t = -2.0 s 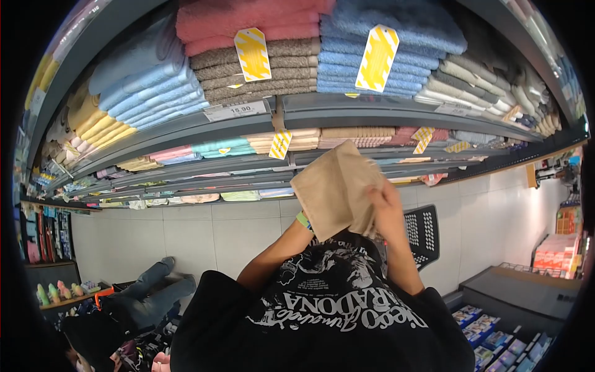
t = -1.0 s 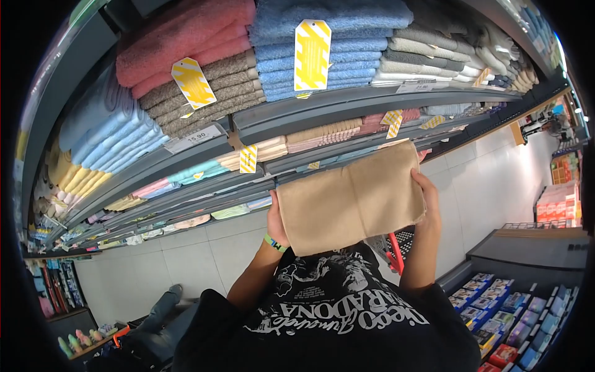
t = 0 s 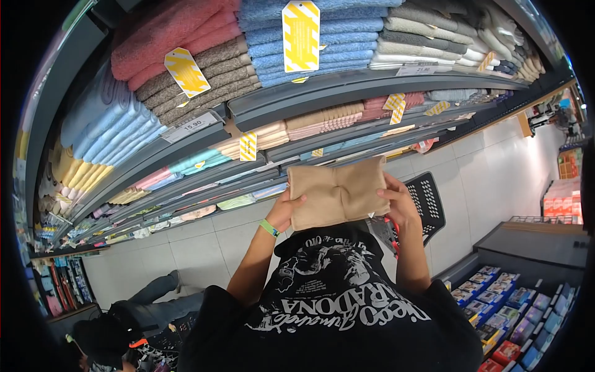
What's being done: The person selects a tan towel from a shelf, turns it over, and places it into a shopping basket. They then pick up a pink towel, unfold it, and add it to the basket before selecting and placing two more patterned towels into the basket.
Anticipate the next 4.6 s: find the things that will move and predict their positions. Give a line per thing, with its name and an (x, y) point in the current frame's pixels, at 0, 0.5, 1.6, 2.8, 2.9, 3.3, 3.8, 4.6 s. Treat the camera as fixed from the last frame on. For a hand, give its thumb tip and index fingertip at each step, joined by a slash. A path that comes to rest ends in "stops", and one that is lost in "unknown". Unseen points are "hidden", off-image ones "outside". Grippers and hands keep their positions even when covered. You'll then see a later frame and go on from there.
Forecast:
tan towel: (337, 193) (328, 193) (339, 176) (340, 192) (343, 196) (338, 202) (368, 206) (442, 214)
left hand: (306, 196)/(309, 184) (324, 194)/(329, 181) (319, 174)/(334, 168) (316, 194)/(325, 181) (317, 198)/(327, 182) (318, 209)/(321, 191) (353, 203)/(352, 189) (429, 202)/(429, 197)
right hand: (378, 193)/(374, 171) (337, 214)/(331, 181) (339, 220)/(336, 200) (382, 182)/(378, 172) (383, 188)/(370, 180) (360, 202)/(358, 190) (410, 199)/(389, 193) (459, 233)/(464, 216)

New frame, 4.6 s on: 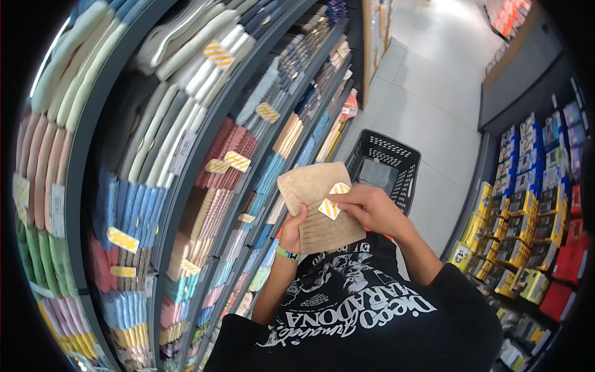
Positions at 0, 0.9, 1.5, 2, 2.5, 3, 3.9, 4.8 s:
tan towel: (321, 206) (348, 216) (359, 205) (358, 212) (354, 214) (354, 209) (356, 204) (360, 199)
left hand: (304, 206)/(312, 195) (353, 189)/(357, 190) (365, 188)/(362, 185) (359, 195)/(351, 194) (353, 200)/(349, 199) (356, 194)/(352, 190) (356, 191)/(352, 185) (359, 196)/(360, 194)
right hand: (346, 211)/(333, 194) (388, 210)/(381, 198) (378, 193)/(384, 188) (371, 196)/(372, 198) (366, 200)/(369, 200) (367, 200)/(375, 200) (370, 194)/(377, 198) (369, 204)/(370, 205)

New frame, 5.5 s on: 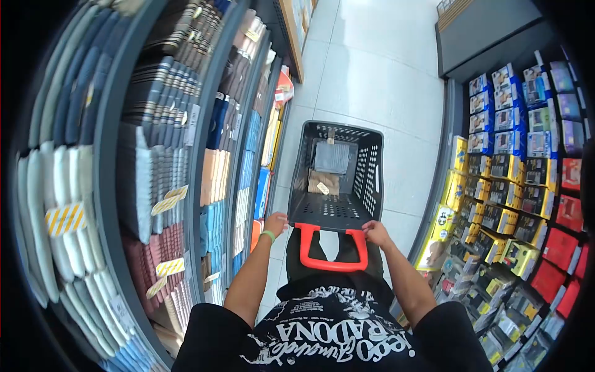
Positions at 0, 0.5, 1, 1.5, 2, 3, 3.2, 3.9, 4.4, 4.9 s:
black shopping basket with red handle: (336, 179) (342, 181) (330, 213) (313, 250) (303, 280) (294, 307) (292, 305) (286, 306) stops
left hand: (283, 218)/(287, 216) (294, 272)/(296, 266) (296, 291)/(293, 286) (293, 308)/(293, 304) (289, 319)/(291, 315) (288, 321)/(290, 318) (282, 320)/(284, 316) (257, 328)/(256, 322) (212, 357)/(207, 352) (205, 363)/(200, 359)
right hand: (366, 232)/(363, 228) (348, 232)/(348, 232) (332, 264)/(335, 256) (311, 264)/(321, 254) (304, 281)/(313, 272) (305, 309)/(305, 304) (304, 310)/(306, 304) (257, 314)/(258, 307) (211, 353)/(207, 348) (184, 355)/(182, 348)

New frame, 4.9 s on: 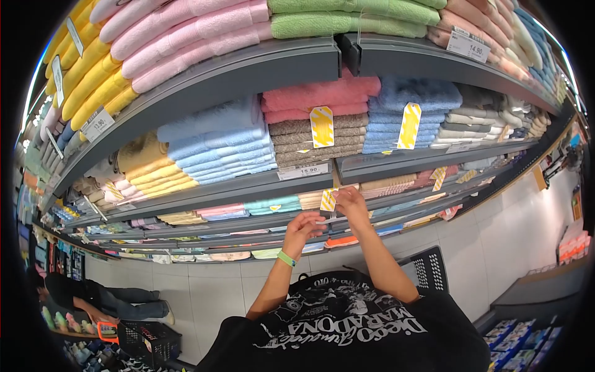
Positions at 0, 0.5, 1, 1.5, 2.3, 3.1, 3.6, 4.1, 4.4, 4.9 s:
pale peach towel: (325, 193) (325, 194) (326, 233) (347, 250) (359, 228) (356, 234) (357, 227) (364, 227) (361, 225) (347, 220)
left hand: (314, 223)/(319, 215) (319, 233)/(324, 226) (297, 218)/(322, 213) (326, 232)/(341, 231) (350, 238)/(356, 221) (346, 232)/(346, 220) (354, 240)/(353, 215) (351, 234)/(351, 211) (344, 230)/(347, 210) (356, 238)/(347, 212)
right hand: (336, 193)/(338, 190) (325, 186)/(324, 183) (343, 247)/(341, 238) (374, 259)/(373, 250) (356, 245)/(365, 221) (375, 236)/(373, 221) (357, 236)/(366, 215) (367, 229)/(370, 218) (364, 234)/(370, 224) (355, 243)/(364, 214)

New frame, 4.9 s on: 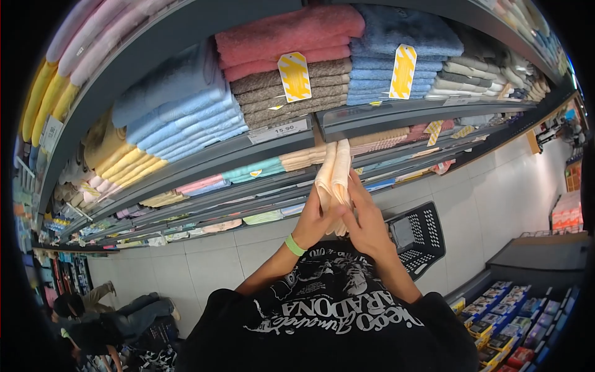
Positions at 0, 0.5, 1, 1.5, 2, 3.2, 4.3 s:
pale peach towel: (335, 183) (341, 185) (336, 208) (315, 210) (287, 235) (425, 236) (392, 243)
left hand: (345, 204)/(333, 174) (346, 204)/(335, 179) (316, 208)/(319, 189) (295, 233)/(301, 211) (263, 250)/(271, 228) (421, 241)/(419, 225) (389, 237)/(388, 232)
right hand: (345, 209)/(353, 175) (349, 216)/(348, 190) (372, 193)/(380, 175) (326, 203)/(333, 185) (306, 239)/(308, 209) (428, 254)/(435, 243) (390, 251)/(389, 252)

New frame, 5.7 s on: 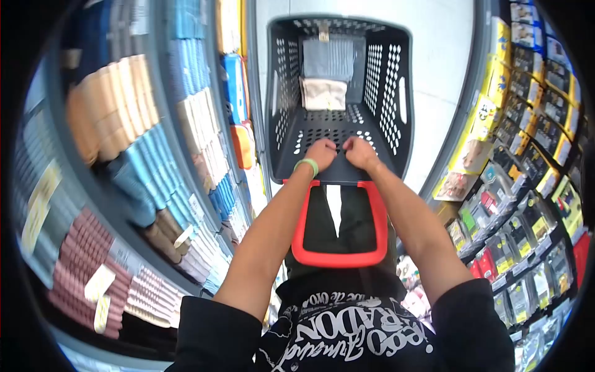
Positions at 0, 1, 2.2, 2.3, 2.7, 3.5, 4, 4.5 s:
black shopping basket with red handle: (338, 102) (341, 140) (319, 211) (316, 227) (313, 254) (313, 240) (308, 265) (307, 266)
left hand: (332, 152)/(331, 147) (341, 223)/(326, 215) (295, 244)/(295, 240) (295, 250)/(295, 247) (297, 264)/(299, 260) (297, 274)/(301, 269) stops
right hand: (349, 152)/(347, 148) (339, 247)/(346, 230) (309, 260)/(319, 243) (304, 269)/(317, 252) (295, 283)/(309, 271) (299, 267)/(309, 258) (295, 286)/(309, 281) (293, 288)/(302, 277)

